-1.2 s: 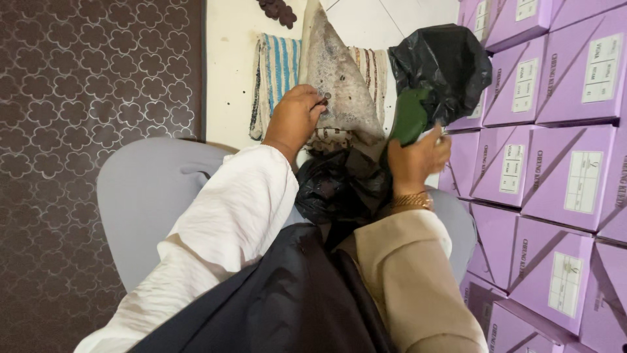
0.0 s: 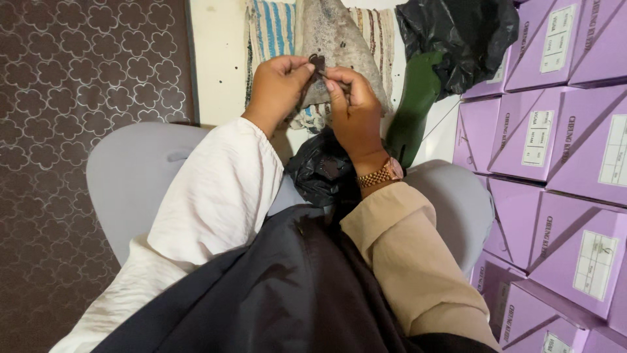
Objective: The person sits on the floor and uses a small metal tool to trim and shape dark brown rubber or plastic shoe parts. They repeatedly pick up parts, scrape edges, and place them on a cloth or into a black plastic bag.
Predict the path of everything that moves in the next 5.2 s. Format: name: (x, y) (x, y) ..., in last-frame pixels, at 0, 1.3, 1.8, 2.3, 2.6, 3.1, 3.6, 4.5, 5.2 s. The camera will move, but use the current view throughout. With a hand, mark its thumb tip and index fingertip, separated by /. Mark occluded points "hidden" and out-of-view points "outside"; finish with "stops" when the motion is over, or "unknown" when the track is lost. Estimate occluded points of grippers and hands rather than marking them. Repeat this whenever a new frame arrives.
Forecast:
thin metal punch tool: (328, 78) (336, 103) (346, 90) (418, 99) (395, 107) (396, 85) (399, 81) (379, 86) (367, 87)
dark brown flower-shaped piece: (316, 63) (301, 45) (291, 54) hidden hidden hidden hidden hidden hidden
dark brown flower-shaped piece: hidden hidden hidden hidden hidden hidden (336, 136) (338, 101) (324, 71)
left hand: (320, 57)/(320, 53) (297, 35)/(298, 28) (283, 39)/(293, 37) outside (331, 179)/(343, 175) (331, 160)/(335, 157) (330, 137)/(334, 126) (329, 107)/(331, 96) (318, 69)/(317, 56)
right hand: (330, 83)/(331, 73) (339, 92)/(327, 104) (340, 93)/(334, 103) (404, 115)/(405, 109) (373, 126)/(388, 121) (372, 93)/(388, 84) (374, 98)/(389, 100) (347, 104)/(367, 101) (368, 86)/(361, 81)

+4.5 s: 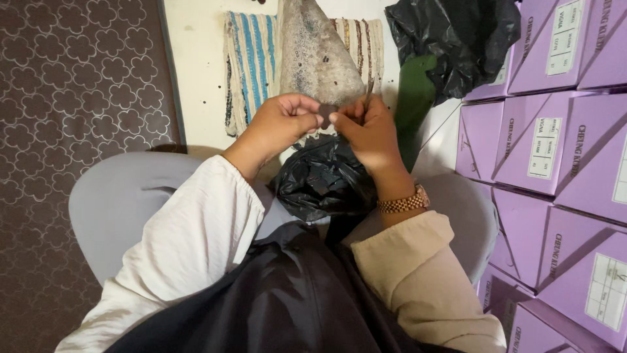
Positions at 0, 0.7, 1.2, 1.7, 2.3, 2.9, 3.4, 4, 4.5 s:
thin metal punch tool: (368, 96) (357, 96) (362, 75) (342, 77) (347, 76) (345, 77) (329, 84) stops
dark brown flower-shaped piece: (326, 114) (310, 83) (308, 85) (309, 86) (310, 82) (308, 86) stops
left hand: (318, 120)/(320, 108) (304, 81)/(302, 68) (304, 97)/(299, 74) (306, 97)/(298, 81) (304, 78)/(300, 77) (298, 79)/(296, 75) (297, 94)/(290, 79) stops
right hand: (335, 116)/(356, 112) (358, 95)/(351, 90) (356, 85)/(358, 69) (340, 76)/(337, 66) (345, 76)/(346, 65) (342, 73)/(347, 63) (326, 88)/(328, 78) stops

